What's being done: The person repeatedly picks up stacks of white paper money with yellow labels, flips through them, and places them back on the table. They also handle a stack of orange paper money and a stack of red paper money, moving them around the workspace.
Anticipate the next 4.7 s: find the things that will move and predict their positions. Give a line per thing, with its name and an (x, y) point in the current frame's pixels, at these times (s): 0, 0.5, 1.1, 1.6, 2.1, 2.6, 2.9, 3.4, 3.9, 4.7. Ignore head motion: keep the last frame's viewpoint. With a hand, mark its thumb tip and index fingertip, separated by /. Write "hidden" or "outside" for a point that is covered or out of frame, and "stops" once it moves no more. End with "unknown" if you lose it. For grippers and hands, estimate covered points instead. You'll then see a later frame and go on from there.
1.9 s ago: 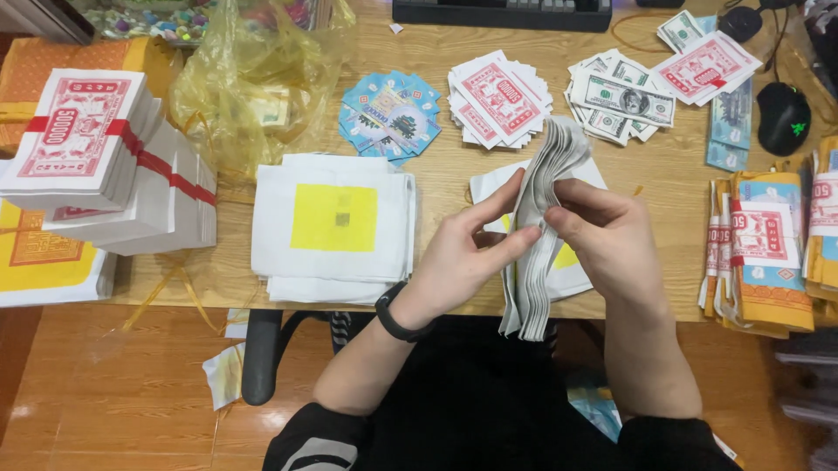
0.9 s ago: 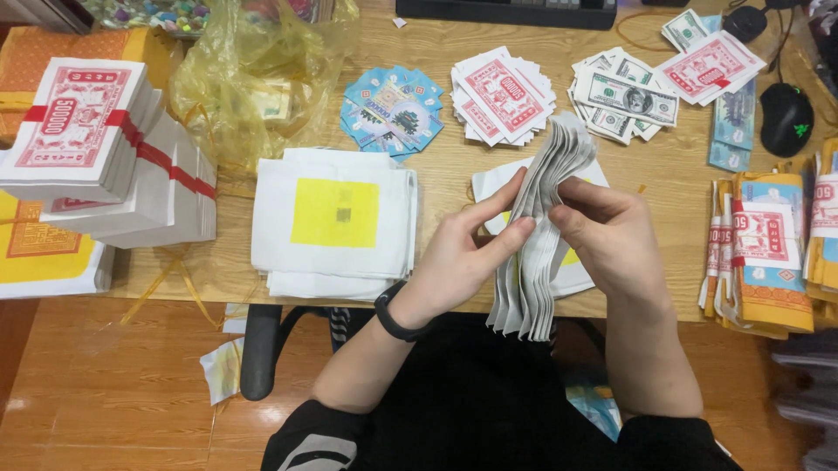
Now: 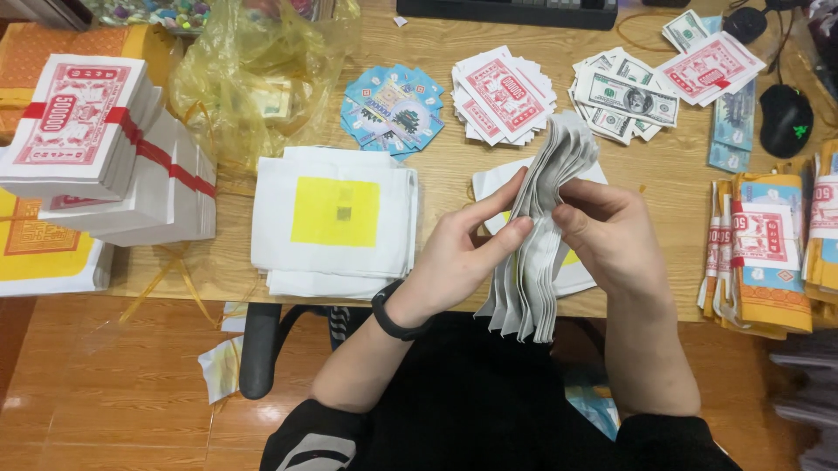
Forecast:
white and yellow joss paper stack: (547, 228) (545, 235) (566, 227) (475, 297) (365, 235) (331, 214) stops
white and yellow joss paper stack: (521, 225) (458, 224) (333, 218) (321, 209) hidden hidden hidden hidden hidden hidden
ribbon-tied joss paper bundle: (566, 249) (566, 249) (566, 249) (566, 249) (566, 249) (566, 249) (566, 249) (566, 249) (552, 216) (551, 223)
left hand: (521, 224)/(521, 171) (422, 205)/(430, 172) (294, 194)/(277, 154) (407, 267)/(400, 185) (310, 200)/(309, 196) (268, 190)/(252, 170) (269, 189)/(248, 165) (462, 272)/(464, 256) (528, 289)/(529, 265) (501, 264)/(496, 243)
right hand: (554, 210)/(553, 186) (582, 211)/(579, 194) (628, 202)/(618, 187) (490, 243)/(481, 249) (449, 224)/(445, 192) (410, 197)/(416, 161) (410, 201)/(415, 159) (589, 195)/(590, 179) (607, 229)/(619, 210) (592, 237)/(607, 224)

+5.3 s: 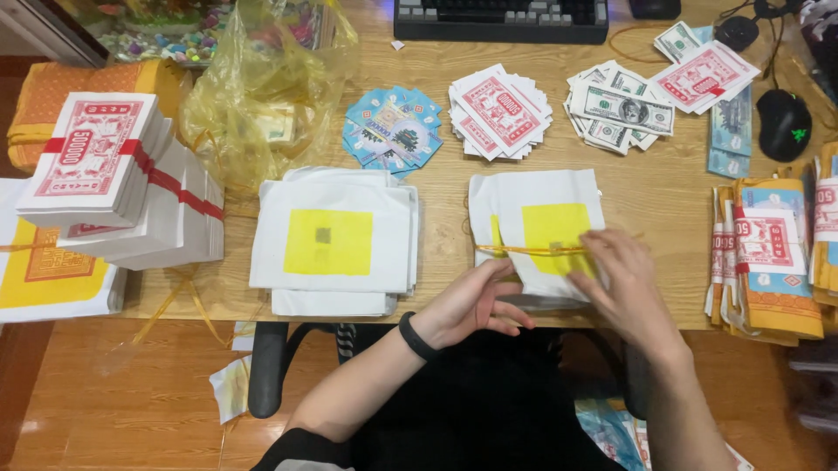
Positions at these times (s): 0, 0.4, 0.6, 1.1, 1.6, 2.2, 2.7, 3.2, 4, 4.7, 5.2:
white and yellow joss paper stack: hidden (553, 230) (555, 230) (546, 254) (553, 295) (523, 282) (546, 222) (539, 237) (537, 241) (551, 253) (560, 256)
white and yellow joss paper stack: hidden hidden hidden hidden hidden (521, 283) (525, 226) (523, 236) (517, 241) (393, 233) (330, 243)
ribbon-tied joss paper bundle: (538, 238) (539, 237) (539, 237) (540, 234) (546, 277) stops
left hand: (513, 254)/(525, 266) (527, 288)/(543, 271) (532, 299)/(535, 290) (542, 280)/(545, 256) (510, 242)/(543, 250) (491, 271)/(502, 241) (494, 234)/(491, 186) (526, 263)/(513, 199) (521, 261)/(512, 199) (353, 215)/(353, 181) (289, 223)/(290, 200)
right hand: (568, 283)/(579, 242) (586, 270)/(573, 250) (587, 272)/(567, 250) (593, 302)/(573, 278) (601, 350)/(569, 327) (596, 258)/(580, 237) (554, 222)/(552, 200) (538, 230)/(539, 185) (546, 234)/(542, 187) (591, 237)/(587, 221) (601, 235)/(594, 220)

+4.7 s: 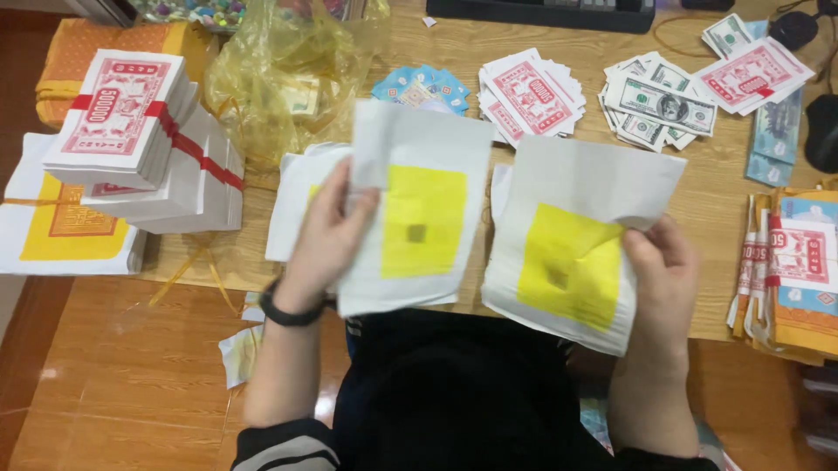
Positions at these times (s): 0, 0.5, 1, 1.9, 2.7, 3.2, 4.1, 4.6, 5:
white and yellow joss paper stack: (579, 249) (589, 252) (480, 308) (358, 211) stops
white and yellow joss paper stack: (419, 213) (351, 219) (349, 216) (349, 216) hidden hidden hidden hidden hidden
white and yellow joss paper stack: hidden hidden hidden hidden hidden hidden (565, 234) (585, 277) (629, 327)
ribbon-tied joss paper bundle: (597, 272) (597, 272) (597, 272) (597, 272) (597, 272) (568, 222) (571, 228) (583, 238) (583, 238)
left hand: (378, 192)/(380, 156) (310, 195)/(313, 172) (433, 280)/(445, 249) (283, 201)/(265, 180) (509, 319)/(522, 289) (563, 306)/(568, 290) (547, 258)/(559, 244) (557, 292)/(547, 289) (557, 312)/(551, 343)
right hand: (625, 235)/(621, 218) (636, 234)/(629, 218) (496, 274)/(479, 267) (423, 197)/(419, 167) (535, 196)/(539, 185) (641, 242)/(625, 241) (651, 221)/(633, 247) (614, 262)/(606, 224) (672, 296)/(653, 251)

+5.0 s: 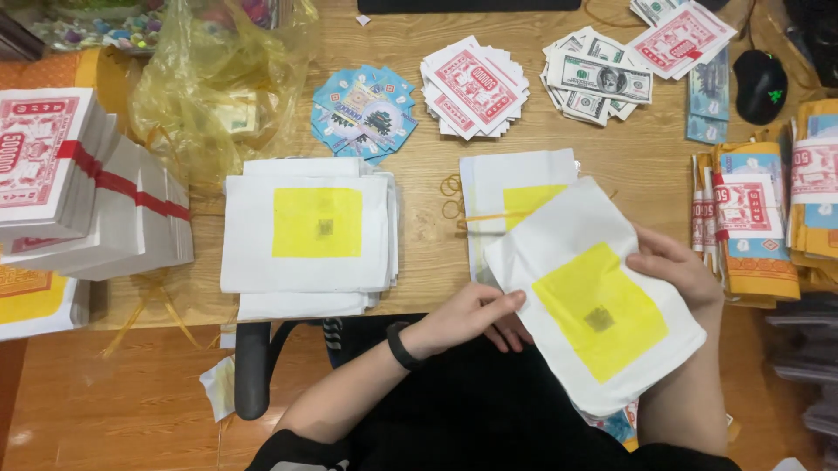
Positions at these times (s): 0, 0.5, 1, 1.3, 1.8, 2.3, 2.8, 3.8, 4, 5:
white and yellow joss paper stack: (596, 301) (503, 239) (506, 240) (507, 241) (509, 243) (512, 243) (512, 242) (558, 224) (560, 217) (436, 300)
white and yellow joss paper stack: hidden hidden (492, 241) (493, 241) (494, 244) (494, 244) (493, 242) (316, 252) (286, 246) (299, 233)
left hand: (523, 299)/(523, 330) (483, 250)/(491, 216) (505, 270)/(487, 196) (502, 255)/(482, 189) (503, 257)/(483, 192) (497, 255)/(485, 196) (499, 255)/(485, 196) (251, 227)/(229, 172) (231, 219)/(220, 172) (376, 296)/(380, 262)
right hand: (630, 265)/(608, 224) (550, 256)/(546, 209) (505, 238)/(505, 215) (511, 226)/(504, 213) (506, 228)/(499, 212) (507, 229)/(503, 215) (507, 227)/(503, 214) (627, 191)/(618, 189) (620, 185)/(610, 181) (423, 261)/(408, 266)

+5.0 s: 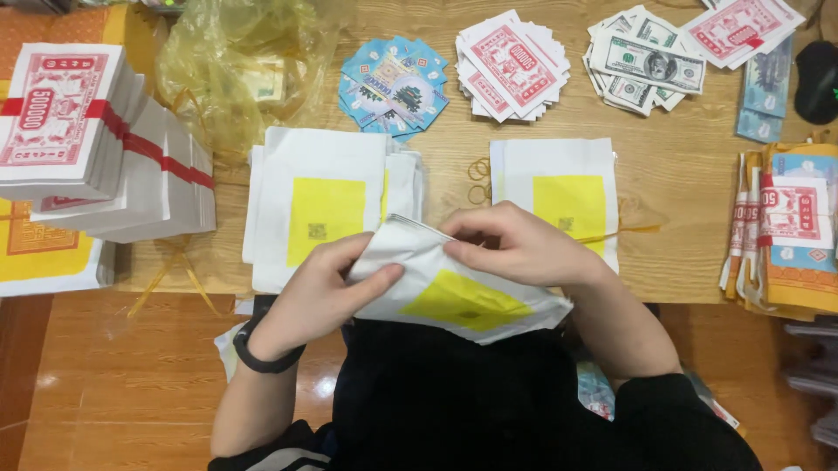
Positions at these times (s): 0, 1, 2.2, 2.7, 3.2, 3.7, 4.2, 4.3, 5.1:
white and yellow joss paper stack: (458, 288) (330, 210) stops
white and yellow joss paper stack: (560, 203) (560, 203) (565, 205) (557, 241) (568, 242) (584, 218) (737, 143) (746, 138) (556, 206)
ribbon-tied joss paper bundle: (555, 212) (555, 212) (560, 206) (559, 227) (558, 219) (564, 235) (571, 207) (584, 208) (584, 208)
left hand: (396, 280)/(402, 244) (261, 190)/(228, 161) (519, 252)/(514, 214) (513, 236)/(502, 195) (511, 218)/(529, 207) (539, 218)/(522, 202) (536, 240)/(536, 201) (553, 238)/(556, 205) (549, 185)/(549, 157)
right hand: (448, 247)/(432, 251) (399, 187)/(398, 150) (607, 216)/(616, 202) (624, 210)/(629, 192) (606, 227)/(600, 207) (624, 214)/(624, 204) (805, 173)/(807, 155) (773, 174)/(764, 163) (533, 209)/(559, 149)

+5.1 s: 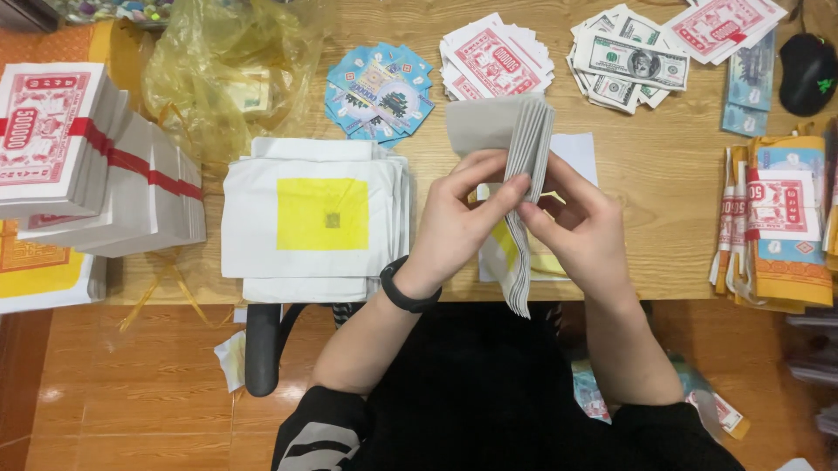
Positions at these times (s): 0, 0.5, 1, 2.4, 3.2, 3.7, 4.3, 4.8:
white and yellow joss paper stack: (530, 203) (535, 208) (536, 208) (621, 216) (451, 307) (349, 253) (296, 211) (300, 208)
white and yellow joss paper stack: (513, 203) (515, 208) (515, 207) (298, 215) (298, 225) (298, 225) (298, 225) hidden
left hand: (524, 182)/(524, 154) (516, 180)/(522, 158) (516, 177)/(521, 153) (231, 183)/(245, 174) (430, 257)/(429, 215) (282, 214)/(283, 213) (235, 189)/(212, 170) (333, 232)/(324, 203)
right hand: (512, 206)/(534, 145) (529, 203)/(538, 148) (532, 202)/(538, 149) (681, 196)/(691, 206) (471, 248)/(437, 236) (436, 234)/(427, 219) (376, 187)/(374, 150) (550, 175)/(578, 137)

